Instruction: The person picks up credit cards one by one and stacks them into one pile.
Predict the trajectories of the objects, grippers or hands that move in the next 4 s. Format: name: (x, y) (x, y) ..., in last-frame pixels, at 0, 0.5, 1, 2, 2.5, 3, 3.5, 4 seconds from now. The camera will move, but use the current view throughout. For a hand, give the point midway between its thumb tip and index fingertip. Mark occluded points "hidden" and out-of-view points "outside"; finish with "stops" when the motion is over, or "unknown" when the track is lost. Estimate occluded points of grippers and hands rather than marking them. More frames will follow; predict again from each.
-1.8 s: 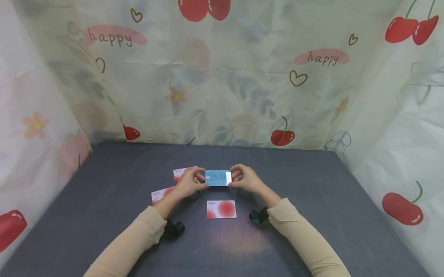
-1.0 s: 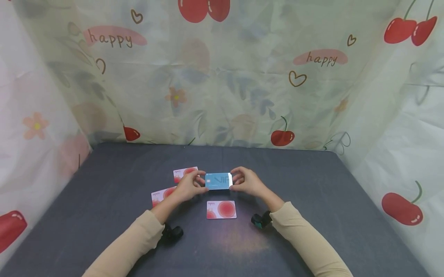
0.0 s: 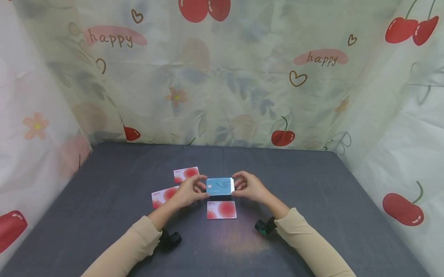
blue VIP card: (220, 186) (221, 190) (221, 194) (221, 200) (221, 203) (221, 205) stops
left hand: (209, 184) (210, 188) (209, 192) (209, 198) (209, 201) (210, 203) stops
right hand: (232, 184) (233, 188) (233, 192) (234, 198) (233, 201) (234, 203) stops

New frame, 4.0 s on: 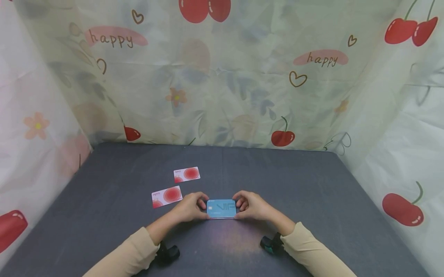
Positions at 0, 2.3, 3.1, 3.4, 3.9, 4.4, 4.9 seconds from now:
left hand: (210, 206) (211, 207) (210, 206) (209, 205) (207, 203) (201, 197) (192, 190)
right hand: (233, 206) (233, 207) (233, 207) (234, 206) (232, 201) (228, 192) (223, 185)

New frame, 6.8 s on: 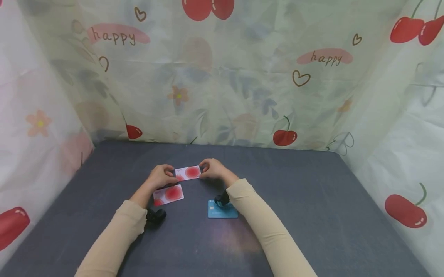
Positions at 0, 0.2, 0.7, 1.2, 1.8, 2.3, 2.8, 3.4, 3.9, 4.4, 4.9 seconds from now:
pink and red card: (188, 173) (188, 173) (188, 173) (188, 173) (189, 173) (191, 172) (192, 172) (194, 174) (195, 175) (198, 177) (201, 180)
left hand: (178, 173) (180, 172) (180, 173) (180, 172) (180, 172) (181, 171) (183, 171) (185, 173) (186, 173) (188, 175) (191, 177)
right hand: (201, 170) (201, 170) (200, 170) (201, 170) (200, 170) (202, 169) (204, 170) (206, 172) (208, 173) (210, 175) (214, 178)

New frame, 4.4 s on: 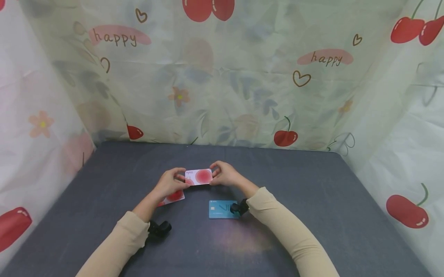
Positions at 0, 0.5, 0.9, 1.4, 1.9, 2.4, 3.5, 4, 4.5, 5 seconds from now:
pink and red card: (198, 177) (202, 180) (204, 181) (207, 183) (209, 185) (211, 186) (215, 190) (217, 191) (218, 193) (220, 195)
left hand: (189, 176) (192, 178) (194, 180) (196, 182) (198, 184) (200, 185) (203, 189) (205, 190) (206, 192) (208, 195)
right hand: (211, 175) (214, 178) (217, 180) (219, 181) (222, 182) (224, 183) unknown

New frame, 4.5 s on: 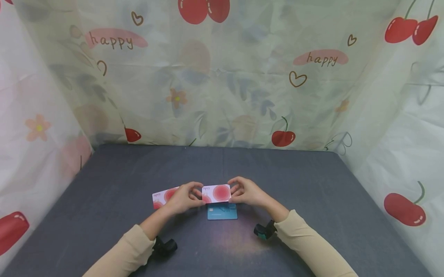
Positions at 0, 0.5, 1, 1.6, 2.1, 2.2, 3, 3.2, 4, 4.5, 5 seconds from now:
pink and red card: (216, 194) (218, 196) (219, 198) (221, 202) (221, 203) (221, 204) (222, 207) stops
left hand: (205, 193) (206, 196) (207, 197) (209, 199) (209, 201) (210, 201) (210, 204) stops
right hand: (228, 190) (230, 193) (231, 195) (232, 198) (233, 200) (233, 200) (234, 204) stops

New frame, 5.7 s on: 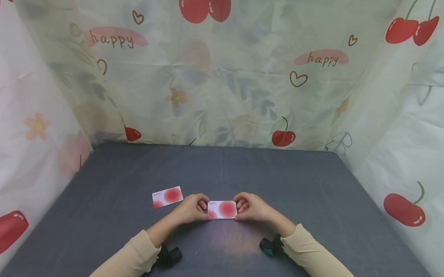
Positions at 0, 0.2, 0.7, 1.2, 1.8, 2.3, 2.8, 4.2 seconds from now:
left hand: (211, 207) (211, 207) (211, 207) (211, 207) (209, 203) (200, 199) (187, 194) (158, 198)
right hand: (234, 207) (234, 207) (234, 208) (234, 207) (234, 203) (226, 196) (210, 192) (182, 191)

